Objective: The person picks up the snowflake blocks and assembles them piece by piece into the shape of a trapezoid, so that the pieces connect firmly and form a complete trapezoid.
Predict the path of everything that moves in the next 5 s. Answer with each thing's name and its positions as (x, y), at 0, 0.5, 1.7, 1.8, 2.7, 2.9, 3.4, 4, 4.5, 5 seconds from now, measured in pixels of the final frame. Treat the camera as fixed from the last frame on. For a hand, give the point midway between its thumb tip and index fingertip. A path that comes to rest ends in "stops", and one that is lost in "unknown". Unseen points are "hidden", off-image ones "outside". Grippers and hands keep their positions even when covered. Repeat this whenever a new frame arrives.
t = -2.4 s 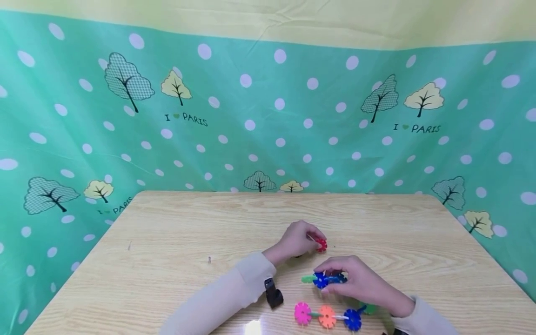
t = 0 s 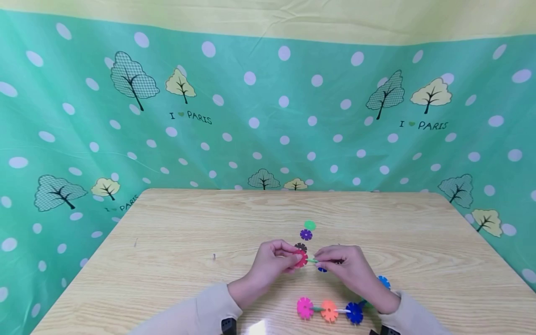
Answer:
multicolored snowflake block assembly: (348, 292) (349, 290) (349, 285) (349, 284) (350, 285) (349, 285) (345, 285) (342, 286) (330, 291) (303, 297)
red snowflake block: (301, 259) (304, 258) (313, 249) (314, 248) (313, 252) (311, 250) (307, 258) (305, 266) (310, 245) (309, 247)
brown snowflake block: (301, 248) (301, 248) (301, 248) (301, 248) (300, 252) (297, 254) (287, 255) (283, 254) (287, 249) (293, 253)
left hand: (298, 257) (301, 257) (297, 248) (297, 248) (298, 254) (296, 257) (287, 259) (282, 258) (287, 253) (290, 253)
right hand: (312, 264) (313, 264) (323, 258) (324, 258) (319, 258) (314, 257) (306, 257) (301, 263) (312, 245) (311, 251)

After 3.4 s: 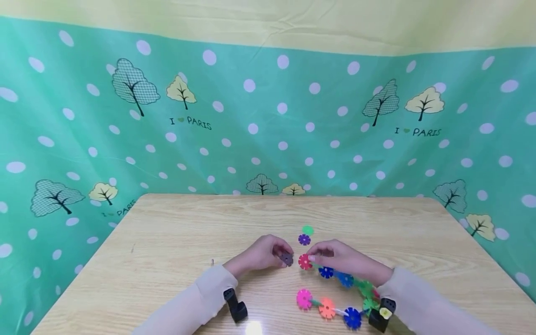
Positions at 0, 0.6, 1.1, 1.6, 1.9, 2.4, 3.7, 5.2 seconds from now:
multicolored snowflake block assembly: (343, 288) (341, 290) (329, 295) (302, 301) (296, 301) (289, 301) (283, 300) (285, 305)
red snowflake block: (306, 262) (304, 270) (308, 249) (307, 251) (305, 253) (305, 254) (307, 260) (313, 267)
brown snowflake block: (286, 259) (282, 258) (287, 252) (292, 256) (294, 256) (294, 256) (298, 263) (304, 270)
left hand: (286, 263) (281, 262) (286, 257) (289, 257) (292, 257) (292, 260) (290, 248) (297, 244)
right hand: (305, 260) (300, 267) (311, 249) (310, 255) (306, 256) (304, 254) (305, 261) (309, 269)

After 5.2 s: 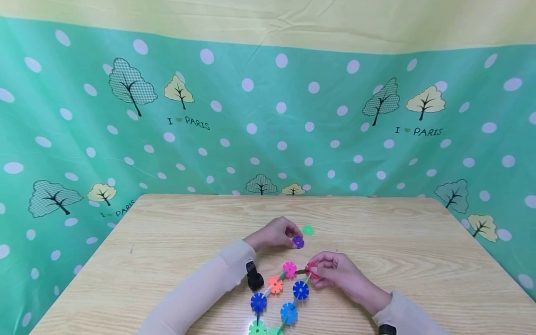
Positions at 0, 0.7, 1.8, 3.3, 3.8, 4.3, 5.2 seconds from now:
red snowflake block: (312, 269) (314, 268) (317, 269) (314, 270) (316, 269) (325, 272) (333, 275)
brown snowflake block: (302, 272) (303, 269) (305, 267) (305, 268) (305, 268) (313, 271) (321, 276)
purple snowflake block: (298, 242) (282, 246) (290, 266) (294, 268) (296, 269) (303, 272) (311, 278)
left hand: (296, 245) (279, 246) (288, 265) (293, 266) (295, 268) (289, 253) (304, 230)
right hand: (308, 270) (310, 268) (313, 266) (307, 267) (301, 272) (309, 275) (318, 280)

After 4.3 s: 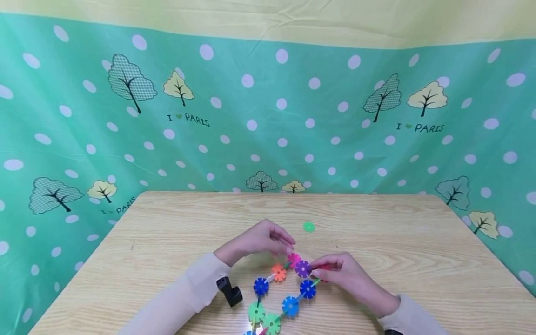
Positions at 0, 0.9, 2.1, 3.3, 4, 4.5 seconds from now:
green snowflake block: (309, 227) (309, 227) (290, 231) (296, 266) (301, 267) (302, 265)
left hand: (289, 250) (304, 227) (289, 234) (293, 269) (299, 272) (299, 270)

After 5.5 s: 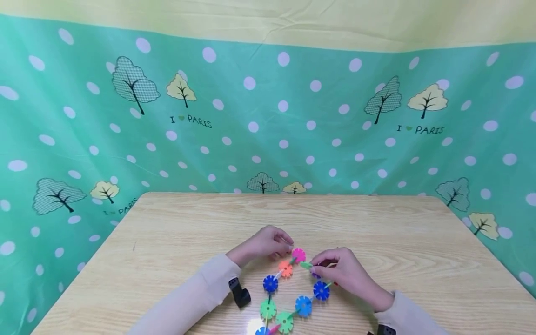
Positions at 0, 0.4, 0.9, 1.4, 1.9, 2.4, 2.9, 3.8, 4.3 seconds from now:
multicolored snowflake block assembly: (296, 297) (296, 294) (298, 293) (300, 294) (301, 295) (300, 294) (299, 293) (295, 290) (296, 277)
purple snowflake block: (317, 273) (318, 269) (321, 267) (321, 266) (321, 267) (322, 269) (321, 268) (322, 260) (323, 256)
green snowflake block: (306, 265) (308, 260) (312, 258) (311, 257) (311, 258) (312, 261) (311, 259) (311, 255) (317, 247)
left hand: (290, 250) (295, 253) (292, 250) (293, 253) (295, 255) (297, 256) (296, 254) (297, 250) (288, 235)
right hand: (308, 270) (309, 266) (312, 263) (311, 261) (312, 262) (312, 264) (311, 264) (310, 260) (317, 251)

